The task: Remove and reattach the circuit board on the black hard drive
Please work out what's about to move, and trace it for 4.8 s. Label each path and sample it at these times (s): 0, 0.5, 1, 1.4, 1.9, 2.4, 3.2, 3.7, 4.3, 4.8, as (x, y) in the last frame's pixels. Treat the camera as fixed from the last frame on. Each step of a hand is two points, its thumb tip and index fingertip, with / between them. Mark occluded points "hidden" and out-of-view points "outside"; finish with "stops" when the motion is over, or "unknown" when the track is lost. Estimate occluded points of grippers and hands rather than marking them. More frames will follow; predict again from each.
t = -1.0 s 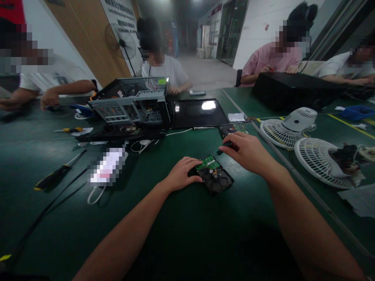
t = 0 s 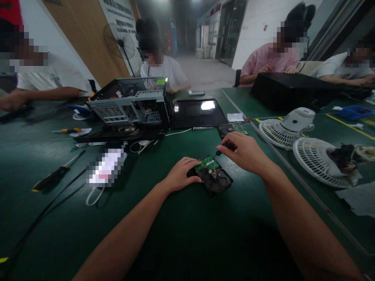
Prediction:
right hand: (220, 146)/(222, 147) (223, 151)/(216, 145) (225, 149)/(218, 148) (221, 147)/(219, 145) (222, 145)/(213, 141) (221, 143)/(221, 141) (220, 144)/(220, 141) (220, 145)/(217, 143) (219, 146)/(221, 143) (219, 147)/(216, 140)

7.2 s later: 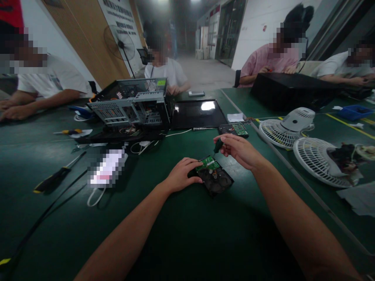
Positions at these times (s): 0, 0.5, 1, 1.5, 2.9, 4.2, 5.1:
right hand: (221, 138)/(216, 140) (219, 141)/(214, 140) (220, 144)/(213, 144) (221, 139)/(214, 140) (219, 144)/(214, 146) (218, 146)/(215, 148) (217, 144)/(213, 140)

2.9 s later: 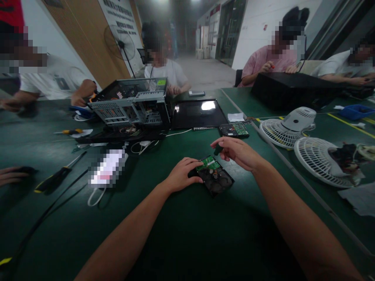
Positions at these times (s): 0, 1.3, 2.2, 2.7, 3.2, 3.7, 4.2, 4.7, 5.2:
black hard drive with green circuit board: (215, 175) (214, 175) (214, 175) (214, 175) (215, 175) (215, 175) (214, 175) (215, 175) (210, 168)
screwdriver with dark green handle: (217, 149) (216, 151) (216, 149) (217, 150) (218, 150) (219, 147) (222, 143) (231, 136) (244, 140)
right hand: (219, 143)/(214, 145) (218, 146)/(215, 147) (217, 144)/(213, 140) (218, 144)/(218, 145) (218, 142)/(214, 146) (221, 137)/(216, 143) (220, 146)/(219, 137) (229, 137)/(231, 132) (244, 144)/(246, 141)

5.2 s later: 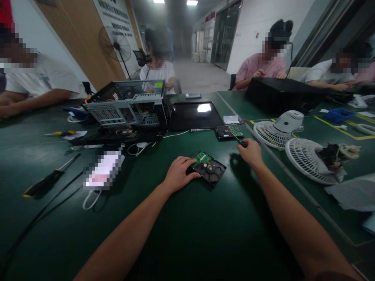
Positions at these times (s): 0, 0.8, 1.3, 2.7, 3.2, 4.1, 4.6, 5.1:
screwdriver with dark green handle: (240, 141) (238, 148) hidden hidden hidden (227, 147) (229, 151) (239, 151)
left hand: (200, 174)/(197, 160) (199, 173)/(196, 159) (200, 176)/(198, 162) (199, 176)/(200, 161) (200, 175)/(200, 161) (200, 175)/(200, 161) (201, 178)/(200, 164) (202, 180)/(202, 168)
right hand: (240, 144)/(241, 142) (236, 148)/(236, 147) (211, 158)/(211, 158) (212, 162)/(208, 160) (211, 160)/(209, 159) (222, 148)/(226, 146) (228, 153)/(230, 147) (236, 151)/(244, 147)

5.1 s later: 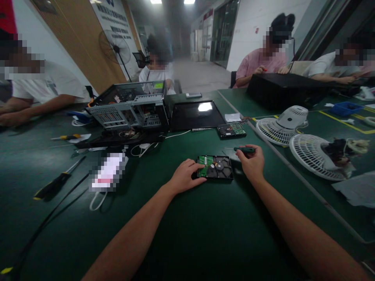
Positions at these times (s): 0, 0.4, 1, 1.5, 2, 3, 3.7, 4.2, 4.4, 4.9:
screwdriver with dark green handle: (242, 150) (233, 155) (231, 157) (230, 157) (230, 157) (229, 158) (226, 159) (229, 155) (229, 156) (226, 157)
left hand: (205, 180)/(205, 167) (205, 180)/(205, 167) (205, 179)/(205, 166) (205, 179)/(205, 166) (205, 179)/(206, 166) (205, 178)/(205, 166) (205, 177)/(206, 166) (205, 177)/(206, 166) (205, 177)/(206, 166) (201, 170)/(206, 165)
right hand: (238, 150)/(247, 146) (232, 152)/(235, 149) (228, 156)/(233, 149) (227, 157)/(232, 149) (227, 158)/(232, 148) (227, 157)/(229, 153) (221, 159)/(222, 156) (225, 157)/(229, 152) (225, 157)/(229, 152) (231, 155)/(226, 149)

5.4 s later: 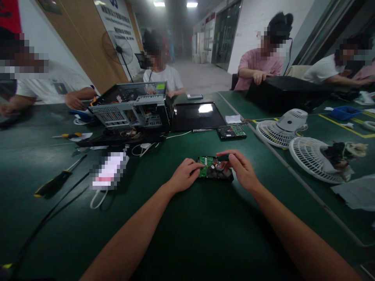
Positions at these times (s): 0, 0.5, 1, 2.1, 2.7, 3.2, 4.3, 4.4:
left hand: (199, 170)/(205, 166) (199, 170)/(202, 164) (199, 170)/(201, 162) stops

